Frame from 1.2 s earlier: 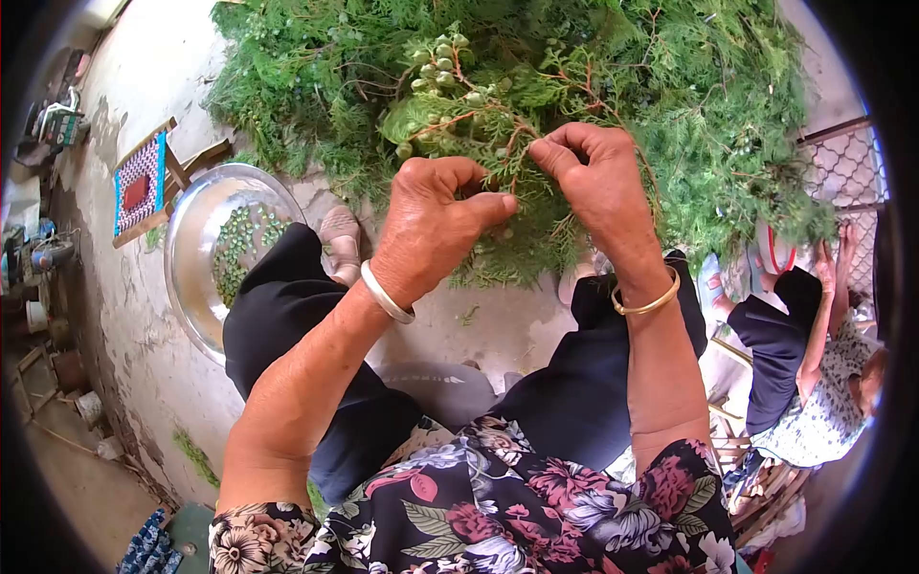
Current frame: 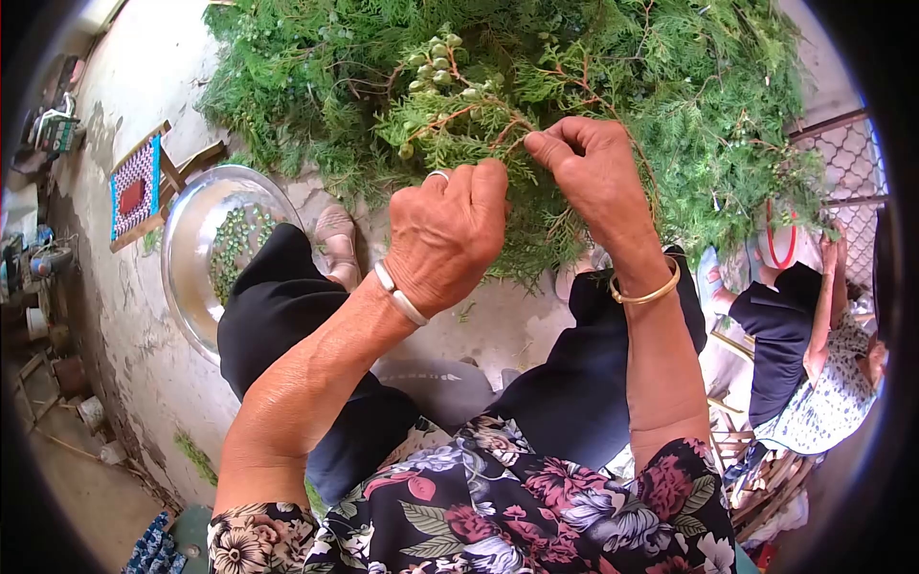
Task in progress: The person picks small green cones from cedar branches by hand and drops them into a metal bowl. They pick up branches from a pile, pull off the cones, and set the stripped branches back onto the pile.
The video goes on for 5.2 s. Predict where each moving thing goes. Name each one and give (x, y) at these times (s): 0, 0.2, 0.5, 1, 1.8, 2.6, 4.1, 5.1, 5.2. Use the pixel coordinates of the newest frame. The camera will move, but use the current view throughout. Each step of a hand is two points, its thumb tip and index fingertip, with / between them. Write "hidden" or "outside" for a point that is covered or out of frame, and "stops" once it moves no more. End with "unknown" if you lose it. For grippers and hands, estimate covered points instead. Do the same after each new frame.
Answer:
cedar branch with green cones: (491, 118) (498, 116) (513, 105) (523, 106) (536, 64) (506, 89) (489, 110) (487, 115) (484, 118)
left hand: (494, 211)/(492, 177) (477, 192)/(477, 166) (470, 190)/(468, 170) (424, 156)/(432, 168) (295, 225)/(296, 170) (458, 147)/(445, 143) (486, 194)/(517, 199) (497, 205)/(498, 234) (492, 208)/(495, 241)
right hand: (531, 138)/(541, 156) (536, 137)/(548, 156) (556, 123)/(570, 150) (568, 119)/(577, 146) (580, 86)/(570, 109) (545, 109)/(558, 134) (529, 131)/(536, 139) stops

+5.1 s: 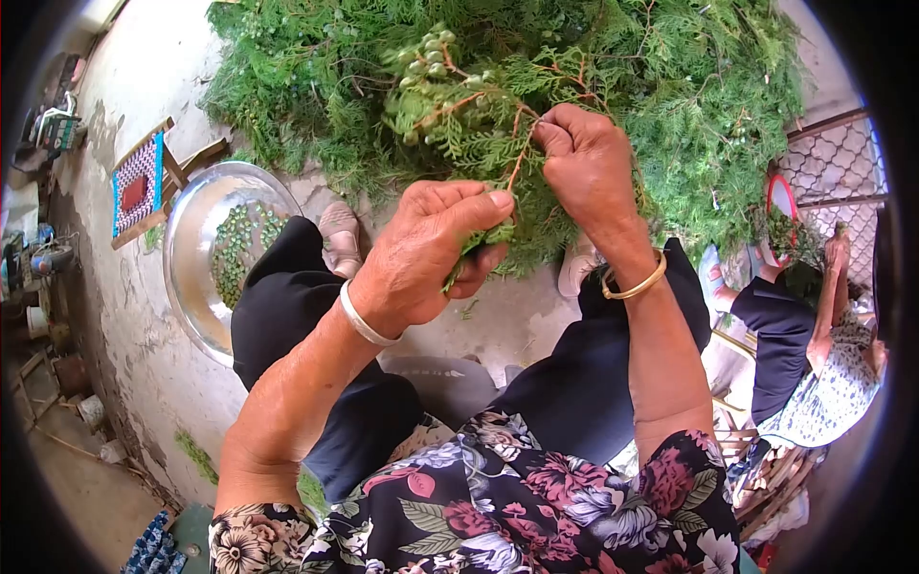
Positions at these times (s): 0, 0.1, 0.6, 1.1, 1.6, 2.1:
cedar branch with green cones: (495, 110) (492, 113) (500, 109) (531, 88) (506, 95) (496, 104)
left hand: (506, 196)/(506, 225) (502, 200)/(504, 232) (492, 185)/(532, 216) (477, 205)/(472, 200) (489, 162)/(488, 158) (520, 166)/(522, 168)
right hand: (540, 126)/(545, 135) (534, 129)/(543, 138) (538, 123)/(550, 139) (574, 108)/(585, 130) (549, 115)/(558, 135) (537, 123)/(540, 138)

